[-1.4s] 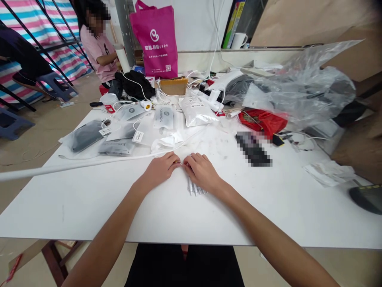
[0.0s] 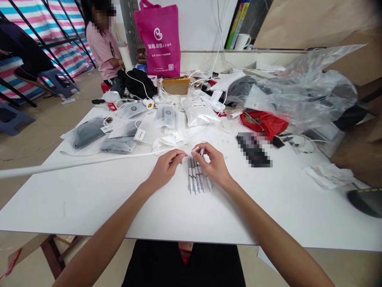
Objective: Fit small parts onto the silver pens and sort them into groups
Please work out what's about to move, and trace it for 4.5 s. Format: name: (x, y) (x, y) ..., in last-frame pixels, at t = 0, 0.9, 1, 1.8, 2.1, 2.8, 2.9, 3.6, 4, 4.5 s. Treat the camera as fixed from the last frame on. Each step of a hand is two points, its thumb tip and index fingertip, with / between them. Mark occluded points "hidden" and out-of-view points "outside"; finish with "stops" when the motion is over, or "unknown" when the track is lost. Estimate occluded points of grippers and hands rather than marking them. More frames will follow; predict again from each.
silver and white pen: (183, 156) (186, 157) (186, 157) (185, 155) (186, 156) (196, 152) (197, 151) (193, 154) stops
right hand: (193, 152)/(194, 152) (189, 158)/(188, 155) (190, 157)/(188, 155) (195, 152)/(192, 150) (190, 156)/(187, 154) (215, 136)/(213, 131) (216, 134)/(212, 132) (208, 139)/(207, 138) (204, 143)/(207, 137) (198, 148)/(202, 142)

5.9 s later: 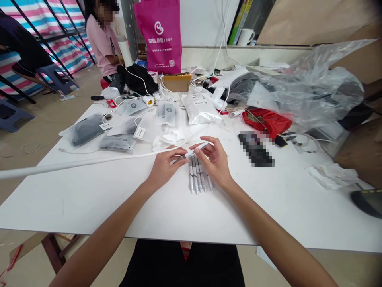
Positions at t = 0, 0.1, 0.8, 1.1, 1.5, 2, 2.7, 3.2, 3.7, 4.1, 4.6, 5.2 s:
left hand: (190, 160)/(189, 156) (190, 160)/(189, 156) (190, 158)/(188, 158) (191, 158)/(190, 158) (191, 158)/(189, 159) (190, 159)/(188, 158) (191, 159)/(188, 158) (191, 161)/(188, 158) (188, 160)/(186, 156) (187, 161)/(187, 158) (181, 152)/(181, 150) (180, 151)/(179, 148)
right hand: (197, 151)/(200, 140) (196, 151)/(199, 142) (191, 156)/(190, 149) (190, 157)/(192, 155) (190, 156)/(192, 148) (193, 156)/(198, 146) (196, 152)/(200, 145) (195, 152)/(200, 142) (191, 155)/(197, 159) (191, 156)/(194, 162) (197, 152)/(197, 152) (198, 149)/(198, 154)

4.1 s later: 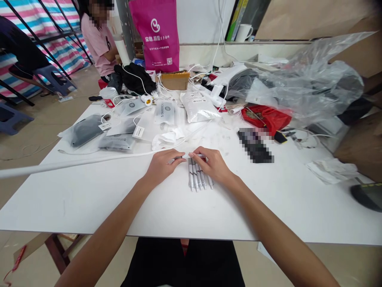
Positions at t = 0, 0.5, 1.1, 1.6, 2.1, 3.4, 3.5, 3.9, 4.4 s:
silver and white pen: (187, 156) (187, 149) (187, 149) (189, 148) (191, 148) (213, 148) (210, 150) (179, 154) (180, 168)
left hand: (186, 160)/(186, 156) (180, 151)/(180, 149) (179, 150)/(178, 147) (180, 151)/(178, 149) (183, 153)/(180, 151) (195, 166)/(194, 156) (197, 167)/(196, 159) (174, 144)/(172, 141) (181, 151)/(180, 149)
right hand: (190, 155)/(194, 160) (196, 150)/(196, 150) (197, 148)/(197, 152) (200, 147)/(199, 144) (204, 142)/(201, 143) (241, 127)/(224, 149) (237, 130)/(221, 151) (187, 166)/(179, 159) (187, 168)/(193, 164)

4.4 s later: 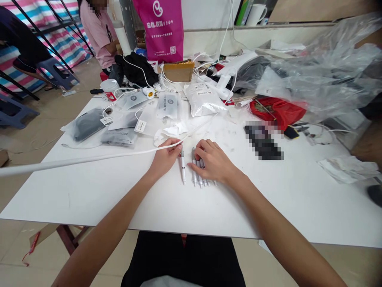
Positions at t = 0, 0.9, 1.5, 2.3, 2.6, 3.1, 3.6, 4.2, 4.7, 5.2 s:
silver and white pen: (183, 164) (194, 175) stops
silver and white pen: (194, 174) (200, 159) (196, 151) (191, 151) (191, 150) (192, 151) (190, 150) (188, 148) (188, 141) (188, 143)
left hand: (184, 146)/(183, 144) (199, 160)/(195, 152) (195, 157)/(194, 152) (188, 147)/(188, 151) (192, 150)/(189, 153) (191, 150)/(189, 151) (189, 151)/(190, 151) (179, 142)/(180, 153) (173, 137)/(175, 146) (174, 140)/(175, 146)
right hand: (190, 164)/(196, 160) (198, 146)/(202, 153) (194, 148)/(200, 152) (194, 154)/(196, 158) (193, 153)/(195, 151) (194, 153)/(194, 154) (194, 154)/(192, 150) (196, 151)/(194, 148) (206, 144)/(202, 144) (206, 144)/(202, 144)

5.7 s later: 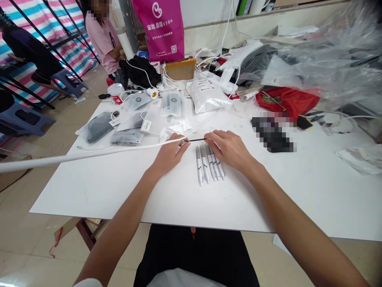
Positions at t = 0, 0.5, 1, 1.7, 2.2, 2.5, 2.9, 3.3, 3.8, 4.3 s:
silver and white pen: (193, 140) (194, 138) (194, 145) (197, 143) (205, 143) (203, 142) (212, 137) (206, 149) (206, 154) (204, 144)
left hand: (188, 143)/(190, 145) (184, 140)/(186, 143) (191, 147)/(192, 149) (189, 146)/(192, 148) (195, 150)/(195, 149) (197, 151)/(201, 148) (193, 147)/(197, 137) (200, 158)/(196, 136) (206, 168)/(200, 137) (195, 150)/(196, 144)
right hand: (210, 140)/(206, 142) (213, 138)/(208, 139) (204, 145)/(201, 147) (204, 145)/(202, 142) (201, 147)/(207, 136) (203, 143)/(209, 134) (210, 131)/(213, 130) (191, 152)/(195, 156) (192, 160)/(202, 165) (200, 142)/(201, 145)

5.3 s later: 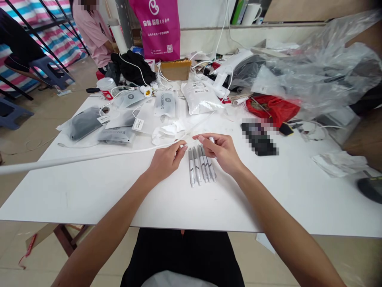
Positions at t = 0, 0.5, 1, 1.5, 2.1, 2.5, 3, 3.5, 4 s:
silver and white pen: (202, 141) (201, 142) (192, 146) (207, 137) (197, 142) (194, 143) (189, 145) (187, 146) (187, 149)
right hand: (199, 137)/(194, 140) (198, 139)/(195, 143) (190, 148)/(188, 147) (217, 123)/(206, 126) (207, 130)/(199, 135) (197, 139)/(194, 140) (194, 141)/(193, 140) (193, 145)/(193, 146) (192, 148)/(193, 153)

